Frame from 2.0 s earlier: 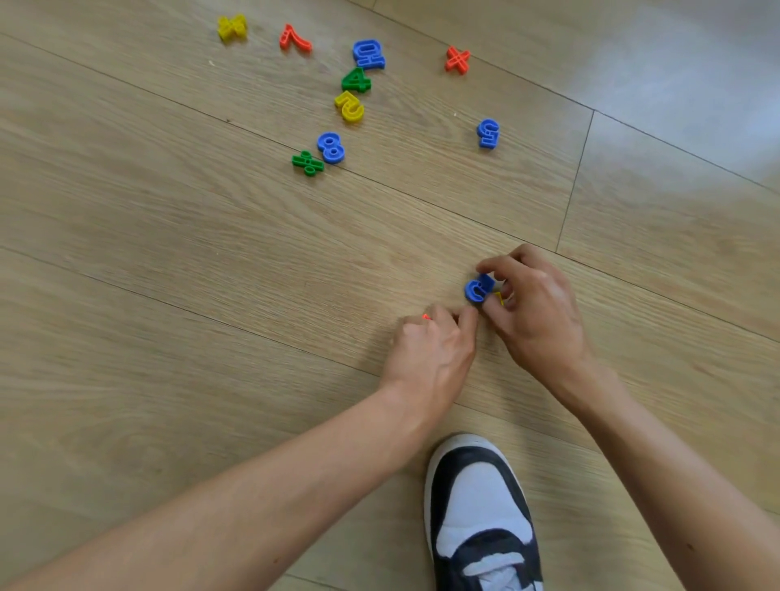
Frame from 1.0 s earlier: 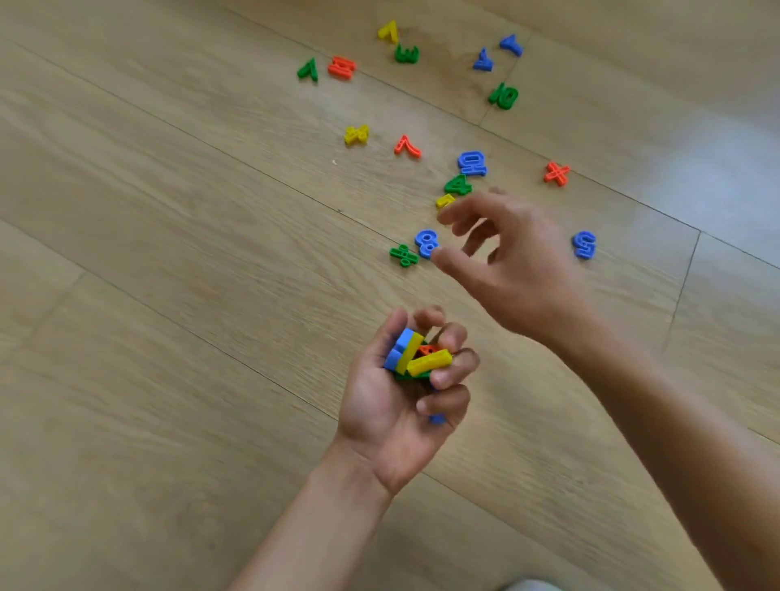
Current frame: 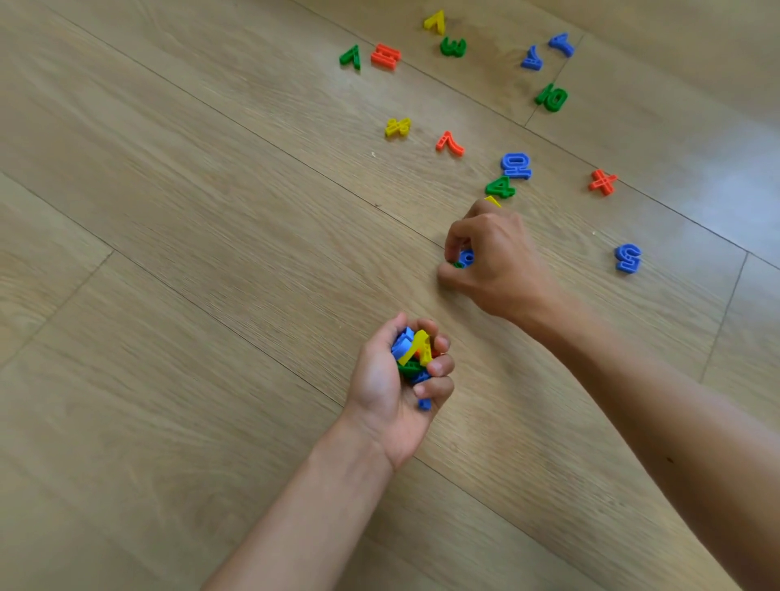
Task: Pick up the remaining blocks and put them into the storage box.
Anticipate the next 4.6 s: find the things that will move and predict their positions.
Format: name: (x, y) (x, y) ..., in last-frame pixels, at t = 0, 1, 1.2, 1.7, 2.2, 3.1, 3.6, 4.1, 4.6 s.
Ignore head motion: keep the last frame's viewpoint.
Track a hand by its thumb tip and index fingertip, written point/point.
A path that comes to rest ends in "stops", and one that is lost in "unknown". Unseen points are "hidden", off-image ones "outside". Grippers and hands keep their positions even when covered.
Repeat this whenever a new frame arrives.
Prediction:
yellow plastic block: (417, 349) (69, 201) outside hidden hidden hidden hidden hidden hidden
bunch of colorful blocks: (414, 372) outside outside hidden hidden hidden hidden hidden hidden
blue number 8 block: (466, 257) (46, 209) outside hidden hidden hidden hidden hidden hidden
green division sign block: (458, 264) outside outside hidden hidden hidden hidden hidden hidden
yellow number 5 block: (492, 201) (492, 201) (492, 201) (492, 201) (492, 201) (550, 176) (588, 158) (553, 172) (521, 183)
blue number 5 block: (628, 257) (628, 257) (628, 257) (628, 257) (628, 257) (632, 217) (570, 166) (542, 186) (517, 204)
green number 4 block: (500, 188) (500, 188) (500, 188) (500, 188) (500, 188) (500, 188) (505, 190) (509, 192) (525, 180)
red X block: (603, 182) (603, 182) (603, 182) (603, 182) (603, 182) (603, 182) (603, 180) (603, 178) (590, 153)
left hand: (414, 316)/(433, 332) (73, 145)/(68, 203) outside outside (270, 247)/(284, 251) (527, 202)/(517, 155) (573, 126)/(604, 129) (537, 179)/(512, 166) (528, 146)/(553, 153)
right hand: (443, 264)/(451, 262) (11, 229)/(86, 145) outside outside (673, 126)/(671, 104) (633, 224)/(630, 211) (574, 165)/(580, 133) (596, 176)/(599, 166) (585, 149)/(594, 130)

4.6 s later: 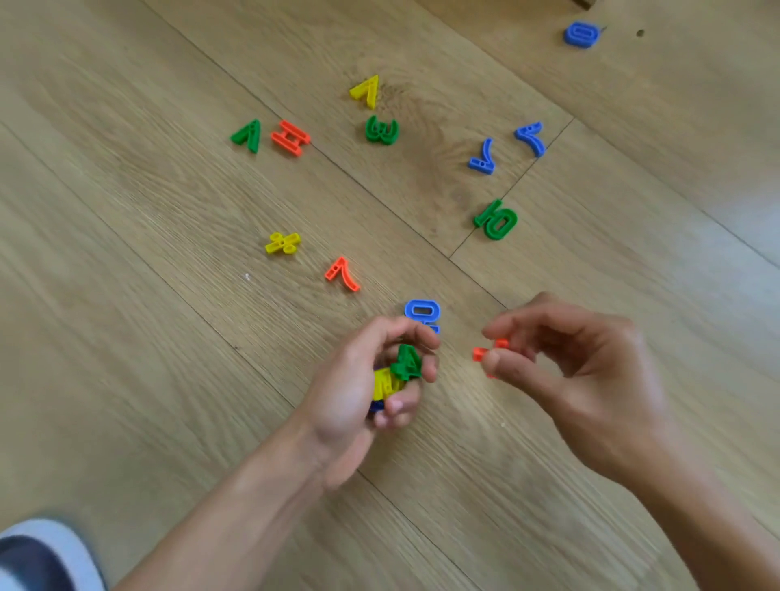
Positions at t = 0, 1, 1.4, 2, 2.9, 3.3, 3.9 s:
green number 4 block: (406, 362) (358, 308) (339, 288) (280, 267) hidden hidden hidden
blue number 10 block: (422, 316) (423, 322) (415, 295) (298, 259) (351, 269) hidden hidden
red number 7 block: (341, 273) hidden hidden (287, 267) (339, 290) (316, 252) hidden
yellow division sign block: (283, 244) (283, 244) (283, 244) (312, 246) (370, 250) (348, 186) hidden
green number 10 block: (495, 219) (495, 219) (495, 219) (462, 221) (383, 226) (334, 221) hidden
left hand: (409, 327)/(440, 344) (378, 268)/(337, 248) (363, 268)/(359, 289) (322, 238)/(329, 268) (369, 225)/(383, 253) (350, 154)/(375, 190) unknown
right hand: (473, 359)/(485, 343) (420, 336)/(419, 322) (405, 307)/(421, 293) (386, 262)/(394, 246) (383, 250)/(394, 231) (314, 262)/(326, 209) outside

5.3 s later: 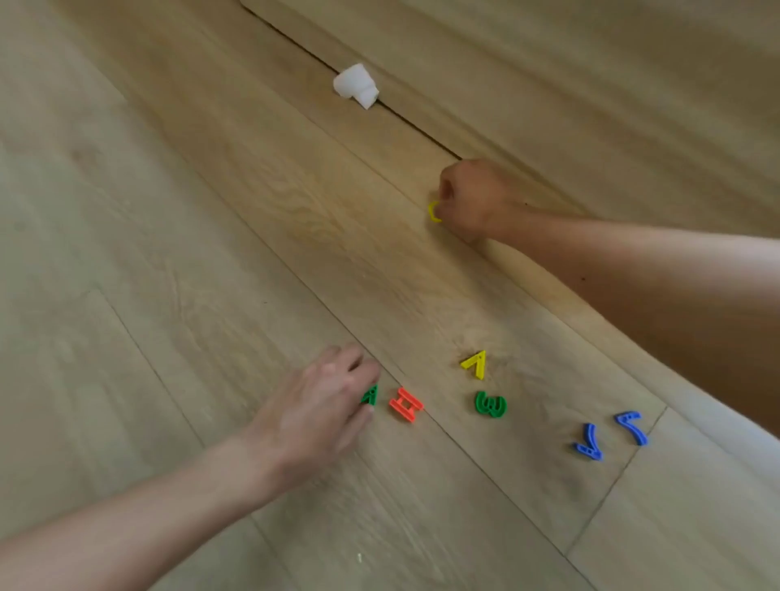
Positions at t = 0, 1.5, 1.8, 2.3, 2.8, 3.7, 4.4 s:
green V-shaped block: (369, 395) hidden (422, 398) (439, 404) (442, 407) hidden hidden
red H-shaped block: (406, 405) hidden (434, 390) (434, 413) (439, 417) (480, 450) (496, 455)
yellow number 0 block: (435, 212) (492, 407) (470, 395) (422, 427) (425, 427) (470, 458) (487, 464)
green number 3 block: (490, 405) (484, 408) (454, 398) (414, 441) (420, 442) hidden hidden
yellow V-shaped block: (475, 363) (475, 363) (475, 363) (475, 363) (481, 366) (465, 477) (483, 484)
blue number 7 block: (631, 426) (631, 426) (631, 426) (631, 426) (631, 428) (629, 431) (606, 455)
left hand: (375, 408)/(371, 392) (416, 411)/(417, 402) (438, 368)/(458, 381) (444, 383)/(460, 413) (449, 382)/(467, 415) (492, 410)/(500, 453) (509, 413)/(521, 461)
right hand: (435, 210)/(443, 205) (505, 415)/(508, 411) (475, 407)/(482, 396) (499, 387)/(477, 370) (481, 377)/(474, 357) (585, 457)/(614, 418) (588, 459)/(585, 443)

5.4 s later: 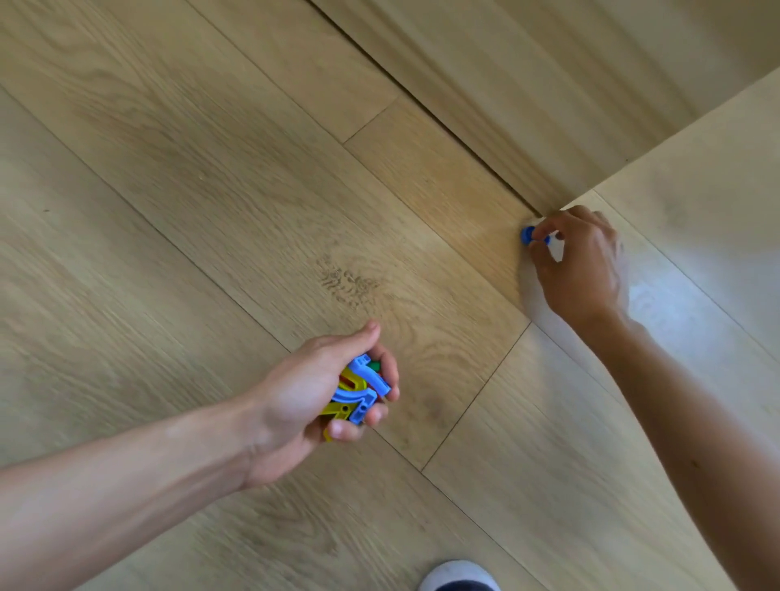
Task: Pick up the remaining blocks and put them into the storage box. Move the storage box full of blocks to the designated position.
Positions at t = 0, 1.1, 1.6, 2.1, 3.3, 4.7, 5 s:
yellow V-shaped block: (338, 412) outside hidden hidden hidden hidden hidden
blue number 7 block: (353, 400) outside hidden hidden hidden hidden hidden
blue number 0 block: (534, 235) outside hidden hidden hidden hidden hidden
left hand: (385, 327)/(392, 380) outside unknown

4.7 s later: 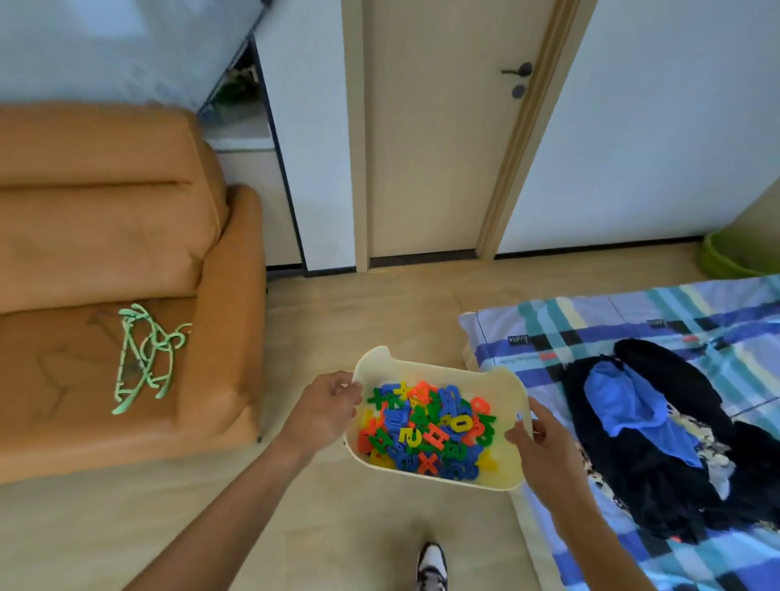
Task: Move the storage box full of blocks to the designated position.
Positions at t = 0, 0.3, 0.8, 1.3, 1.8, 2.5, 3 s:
white plastic storage box: (436, 422) (384, 332) (345, 258) (331, 246) (338, 277) (333, 285) (335, 283)
left hand: (360, 385)/(363, 400) (325, 296)/(327, 310) (302, 220)/(307, 224) (294, 208)/(293, 208) (308, 252)/(307, 256) (306, 270)/(310, 274) (310, 269)/(313, 273)
right hand: (511, 436)/(503, 412) (440, 310)/(432, 296) (385, 218)/(377, 207) (356, 212)/(358, 207) (355, 250)/(356, 248) (347, 269)/(348, 267) (347, 269)/(350, 267)

